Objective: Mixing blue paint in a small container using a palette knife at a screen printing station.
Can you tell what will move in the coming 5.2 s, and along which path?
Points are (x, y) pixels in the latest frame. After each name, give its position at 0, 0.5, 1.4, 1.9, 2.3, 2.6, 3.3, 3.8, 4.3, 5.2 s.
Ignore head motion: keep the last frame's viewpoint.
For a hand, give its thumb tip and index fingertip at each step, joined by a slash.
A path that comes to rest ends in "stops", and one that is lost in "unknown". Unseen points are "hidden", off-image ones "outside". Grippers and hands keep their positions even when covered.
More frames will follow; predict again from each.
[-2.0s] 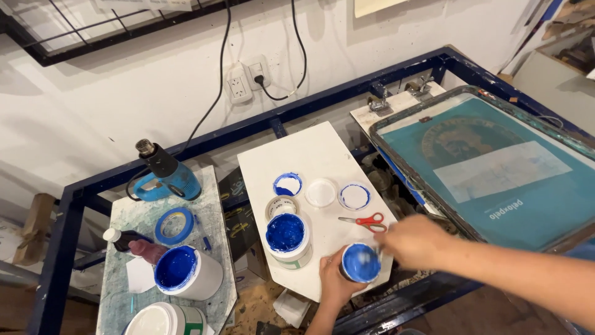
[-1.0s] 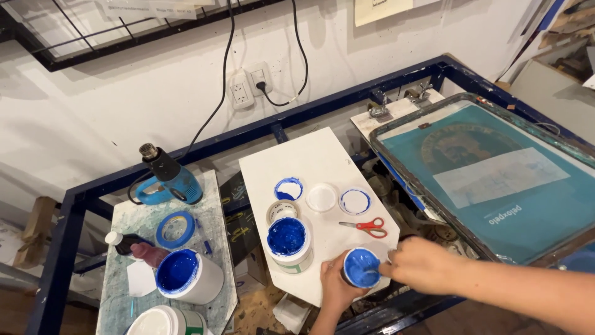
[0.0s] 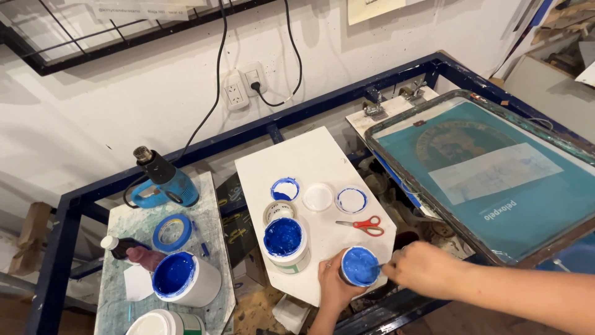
palette knife: (384, 265) (382, 261) (369, 249) (387, 263) (383, 267) (371, 251) (387, 270) (374, 264) (376, 261) (393, 266)
right hand: (411, 270)/(399, 270) (416, 265)/(397, 259) (394, 250)/(376, 247) (403, 254)/(407, 262) (411, 272)/(403, 271) (396, 253)/(383, 247) (427, 274)/(401, 270) (404, 264)/(387, 263) (410, 262)/(389, 259) (422, 266)/(410, 267)

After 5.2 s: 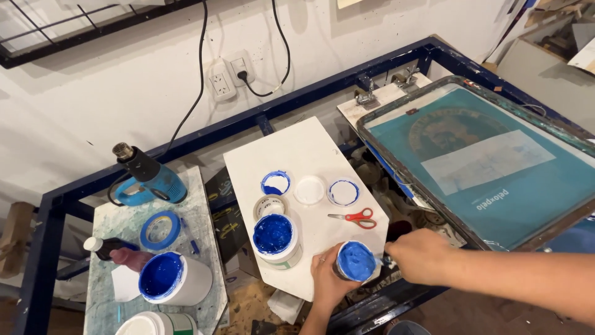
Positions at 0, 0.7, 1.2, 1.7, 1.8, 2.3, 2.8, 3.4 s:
palette knife: (385, 261) (371, 254) (384, 267) (374, 262) (366, 254) (376, 256) (361, 249) (377, 246)
right hand: (414, 260)/(402, 261) (394, 250)/(393, 255) (393, 256)/(399, 263) (403, 264)/(390, 262) (398, 254)/(382, 253) (407, 261)/(383, 257) (382, 246)/(374, 250) (406, 245)/(392, 243)

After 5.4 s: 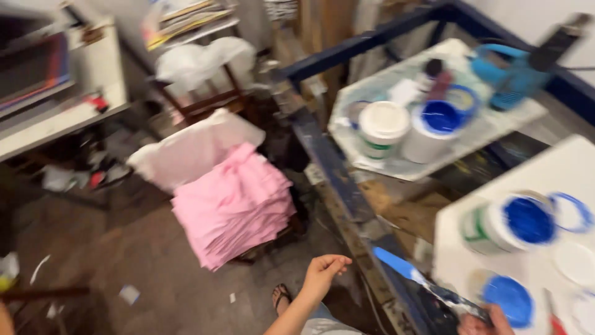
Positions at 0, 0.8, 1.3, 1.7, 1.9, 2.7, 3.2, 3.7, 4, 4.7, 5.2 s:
palette knife: hidden (244, 225) (269, 221) (286, 204) (269, 200) (280, 194) (257, 197) (254, 195) (269, 190) outside outside
pink shirt with blue print: (232, 197) (232, 197) (232, 197) (230, 193) (233, 191) (222, 185) (217, 181) (211, 180) (210, 176) hidden hidden
left hand: (343, 259)/(349, 261) (190, 255)/(192, 258) (216, 201)/(218, 199) (233, 188)/(232, 192) (225, 196)/(225, 195) (237, 190)/(232, 186) (225, 199)/(218, 187) (227, 200)/(220, 188) (233, 199)/(227, 185) unknown

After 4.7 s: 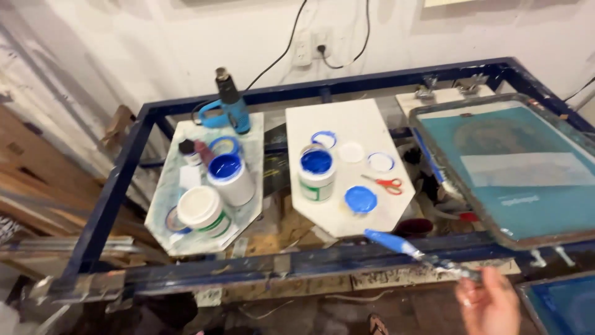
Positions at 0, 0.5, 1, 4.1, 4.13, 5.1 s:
small cup of light blue paint: (360, 202) (363, 195) (361, 188) (149, 187) stops
palette knife: (423, 257) (395, 190) (387, 189) (160, 164) stops
clean white plastic lid: (351, 153) (351, 153) (351, 153) (348, 150) (348, 148) (344, 199)
right hand: (484, 272)/(476, 272) (413, 182)/(414, 187) (402, 176)/(400, 177) (349, 166)/(339, 133) (348, 162)/(341, 131) (346, 186)/(342, 171)

